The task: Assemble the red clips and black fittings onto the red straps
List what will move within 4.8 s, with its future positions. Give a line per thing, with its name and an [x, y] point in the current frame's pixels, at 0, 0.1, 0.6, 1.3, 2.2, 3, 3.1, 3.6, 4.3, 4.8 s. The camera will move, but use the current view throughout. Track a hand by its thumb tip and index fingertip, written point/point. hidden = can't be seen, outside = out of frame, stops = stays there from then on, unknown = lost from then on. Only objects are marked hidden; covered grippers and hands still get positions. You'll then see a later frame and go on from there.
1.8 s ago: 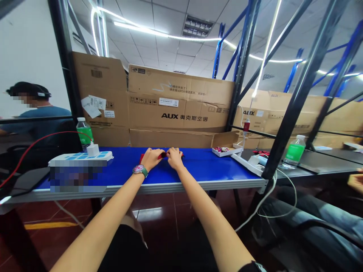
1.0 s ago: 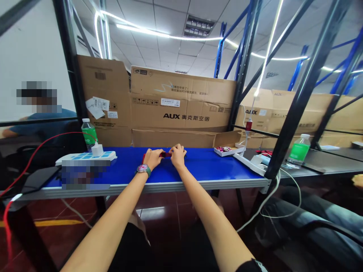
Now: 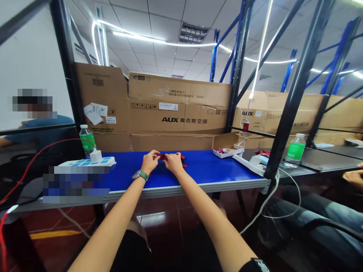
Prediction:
red strap: [162, 156] [161, 156] [146, 153] [158, 165] [156, 161] hidden hidden hidden hidden hidden
red strap: [183, 160] [183, 160] [183, 160] [183, 160] [182, 157] [170, 160] [170, 160] [167, 159] [162, 157] [168, 154]
black plastic fitting: [164, 157] [166, 156] [176, 159] hidden hidden hidden hidden hidden hidden hidden
left hand: [159, 157]/[160, 154] [155, 155]/[157, 152] [134, 153]/[133, 146] [154, 153]/[153, 151] [158, 162]/[158, 161] [166, 163]/[169, 157] [166, 163]/[169, 157] [165, 163]/[168, 158] [164, 159]/[164, 154] [163, 158]/[161, 153]
right hand: [164, 160]/[166, 158] [166, 160]/[167, 158] [178, 159]/[178, 158] [158, 164]/[157, 164] [185, 156]/[185, 155] [172, 152]/[172, 153] [172, 152]/[172, 153] [171, 153]/[170, 153] [168, 154]/[167, 158] [180, 155]/[184, 145]

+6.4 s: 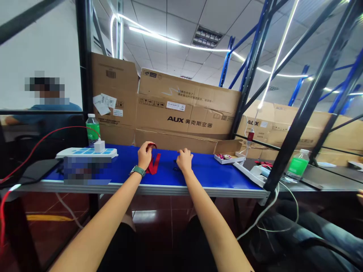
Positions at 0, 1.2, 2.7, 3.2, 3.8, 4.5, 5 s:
red strap: [154, 155] [159, 160] [161, 165] stops
red strap: hidden hidden hidden hidden [147, 156] [149, 152] [163, 157]
black plastic fitting: hidden hidden hidden hidden [175, 153] [171, 154] [167, 152]
left hand: [153, 146]/[154, 145] [158, 159]/[162, 160] [144, 146]/[144, 141] [150, 161]/[152, 160] [146, 160]/[142, 159] [147, 155]/[148, 150] [166, 158]/[168, 154]
right hand: [178, 157]/[176, 155] [168, 161]/[165, 161] [185, 151]/[187, 147] [176, 163]/[175, 162] [176, 155]/[175, 152] [173, 155]/[170, 154] [170, 158]/[165, 156]

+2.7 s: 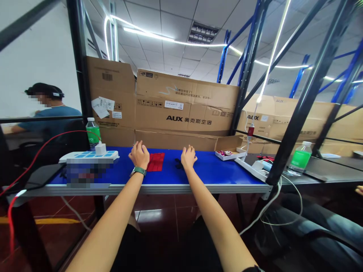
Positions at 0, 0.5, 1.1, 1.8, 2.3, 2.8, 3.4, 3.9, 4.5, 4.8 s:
red strap: hidden hidden [148, 156] [150, 152] [164, 157] [167, 155] [168, 154] [169, 150] [165, 152] [165, 152]
black plastic fitting: hidden hidden [175, 152] [171, 153] [167, 151] [168, 153] [169, 153] [160, 151] stops
left hand: [144, 147]/[143, 142] [152, 161]/[153, 159] [147, 160]/[143, 159] [148, 155]/[148, 150] [167, 158]/[168, 154] [167, 157]/[169, 152] [165, 157]/[168, 152] [160, 151]/[161, 153] stops
right hand: [185, 149]/[187, 145] [177, 162]/[176, 161] [177, 153]/[175, 151] [173, 154]/[171, 153] [171, 157]/[166, 155] [171, 154]/[168, 154] [170, 155]/[169, 152] [179, 152]/[175, 148] [169, 155]/[170, 158] [169, 156]/[170, 159]

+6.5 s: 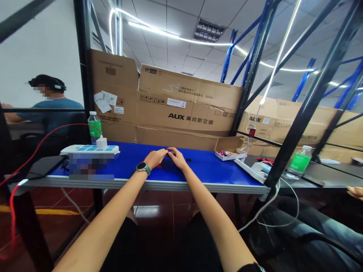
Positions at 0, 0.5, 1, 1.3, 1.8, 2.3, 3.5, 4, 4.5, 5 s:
red strap: [164, 156] [168, 151] [160, 162] [160, 162] [160, 161] [161, 162] [174, 159] [168, 162] stops
left hand: [166, 155]/[167, 155] [163, 157]/[169, 156] [166, 152]/[166, 153] [165, 151]/[165, 152] [166, 153]/[168, 154] [165, 153]/[166, 155] [169, 156]/[168, 154] [160, 157]/[162, 155] [169, 160]/[168, 161] [170, 165]/[170, 163]
right hand: [168, 153]/[167, 150] [172, 152]/[169, 152] [168, 154]/[167, 154] [168, 154]/[166, 154] [168, 154]/[168, 157] [167, 153]/[167, 151] [174, 154]/[171, 148] [188, 150]/[184, 150] [183, 156]/[180, 155] [177, 160]/[172, 158]

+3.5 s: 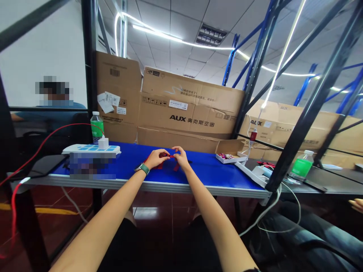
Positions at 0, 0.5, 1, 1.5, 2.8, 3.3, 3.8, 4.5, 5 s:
red strap: [174, 160] [169, 164] [168, 166] [170, 165] [164, 158] stops
left hand: [169, 158]/[169, 155] [160, 158]/[162, 157] [169, 162]/[168, 162] [170, 166]/[170, 165] [165, 159]/[167, 160] [165, 159]/[167, 159] [164, 156]/[167, 157] [167, 158]/[167, 161] [167, 158]/[167, 157]
right hand: [175, 156]/[172, 149] [189, 152]/[185, 152] [184, 158]/[181, 157] [177, 162]/[173, 160] [177, 160]/[175, 160] [174, 156]/[174, 152] [173, 155]/[171, 155] stops

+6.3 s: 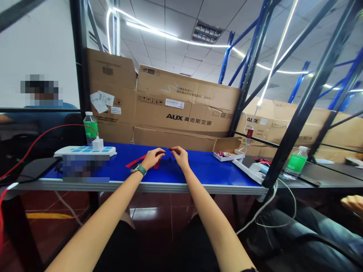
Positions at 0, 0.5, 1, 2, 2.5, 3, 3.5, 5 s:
black plastic fitting: [170, 150] [167, 153] [166, 153] [164, 154] [166, 155] [164, 152] [165, 152] [167, 154]
right hand: [172, 151]/[171, 150] [167, 155]/[165, 154] [167, 154]/[166, 156] [164, 155]/[165, 152] [166, 155]/[168, 151] [166, 154]/[164, 152] [165, 153]/[166, 154] [166, 153]/[169, 151]

